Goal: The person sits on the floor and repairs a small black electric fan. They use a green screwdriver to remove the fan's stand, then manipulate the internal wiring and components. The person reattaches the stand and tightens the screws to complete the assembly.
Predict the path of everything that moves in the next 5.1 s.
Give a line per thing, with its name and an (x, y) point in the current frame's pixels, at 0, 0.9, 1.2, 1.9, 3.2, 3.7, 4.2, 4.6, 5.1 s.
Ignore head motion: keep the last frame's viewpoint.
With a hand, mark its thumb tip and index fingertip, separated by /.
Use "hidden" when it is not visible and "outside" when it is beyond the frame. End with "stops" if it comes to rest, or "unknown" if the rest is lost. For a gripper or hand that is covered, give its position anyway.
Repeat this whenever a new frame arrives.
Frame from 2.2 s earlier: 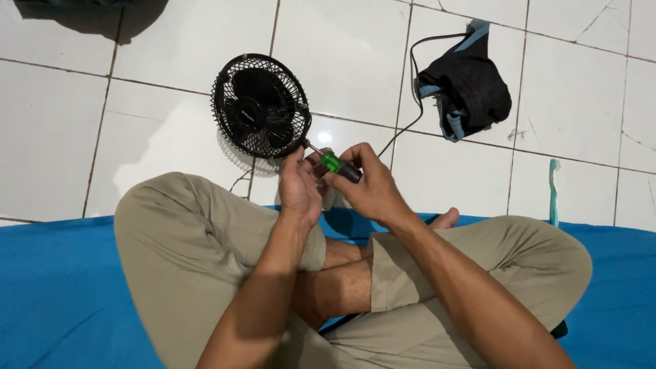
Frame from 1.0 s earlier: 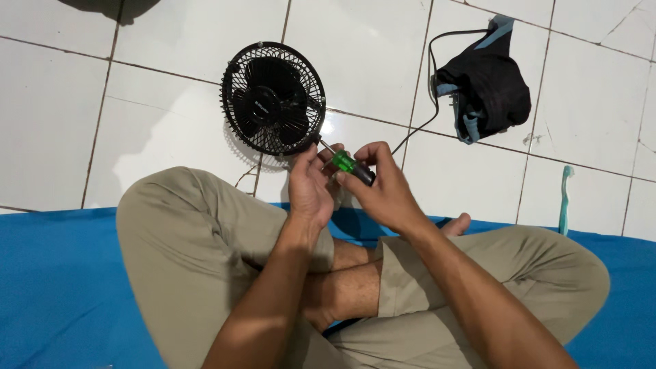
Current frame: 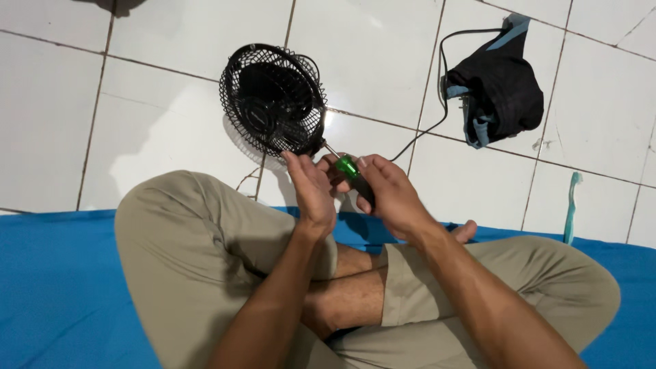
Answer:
small black electric fan: (273, 101) (270, 101) (272, 100) (269, 101) (275, 104) (271, 78) (266, 19) (261, 22) (210, 31)
green and black screwdriver: (350, 170) (345, 163) (347, 162) (353, 159) (363, 198) (334, 190) (341, 176) (351, 150) (480, 102)
left hand: (282, 155)/(328, 151) (284, 154)/(322, 164) (285, 153)/(328, 154) (257, 141)/(281, 142) (266, 125)/(290, 36) (270, 73)/(246, 44) outside outside outside
right hand: (359, 160)/(347, 168) (348, 166)/(347, 164) (348, 161)/(351, 162) (349, 171)/(354, 152) (369, 208)/(365, 192) (348, 204)/(337, 187) (336, 189)/(338, 168) (351, 162)/(353, 143) (465, 108)/(464, 113)

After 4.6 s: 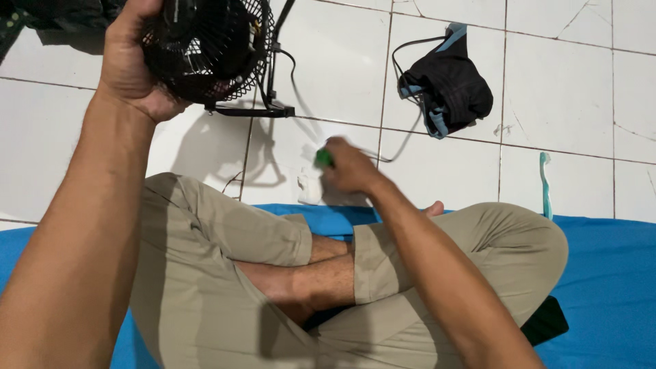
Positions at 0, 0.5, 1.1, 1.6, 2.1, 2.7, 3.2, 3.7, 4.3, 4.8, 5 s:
small black electric fan: (208, 46) (173, 62) (209, 93) (215, 96) (218, 94) (231, 97) (234, 99) (237, 98) (243, 99) (236, 96) (232, 94)
green and black screwdriver: (324, 158) (433, 100) (329, 138) (299, 152) (295, 149) (294, 152) stops
left hand: outside (131, 27)/(156, 32) (199, 58)/(165, 111) (218, 82)/(184, 109) (174, 114)/(184, 123) (266, 133)/(269, 137) (269, 135)/(270, 138) (272, 137)/(275, 137) (275, 135)/(279, 136) (257, 81)/(204, 130) (259, 80)/(190, 107)
right hand: (325, 169)/(325, 151) (420, 106)/(421, 111) (325, 144)/(332, 138) (302, 166)/(304, 142) (295, 162)/(299, 141) (292, 165)/(298, 142) (289, 169)/(299, 148) (293, 169)/(303, 149) (294, 166)/(303, 145) (294, 167)/(304, 142) (293, 171)/(302, 143)

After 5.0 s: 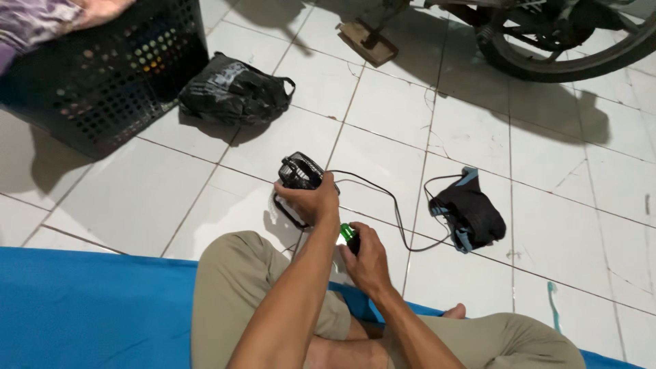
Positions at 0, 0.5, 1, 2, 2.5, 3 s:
small black electric fan: (305, 178) (306, 182) (304, 183) (314, 193) stops
left hand: (331, 172)/(272, 184) (330, 175)/(281, 166) (330, 177)/(282, 167) (324, 174)/(302, 155) (320, 171)/(298, 155) (318, 168)/(295, 149)
right hand: (343, 247)/(354, 224) (341, 245)/(351, 231) (351, 232)/(343, 236) (350, 249)/(350, 228) (348, 242)/(353, 221) (353, 241)/(348, 238)

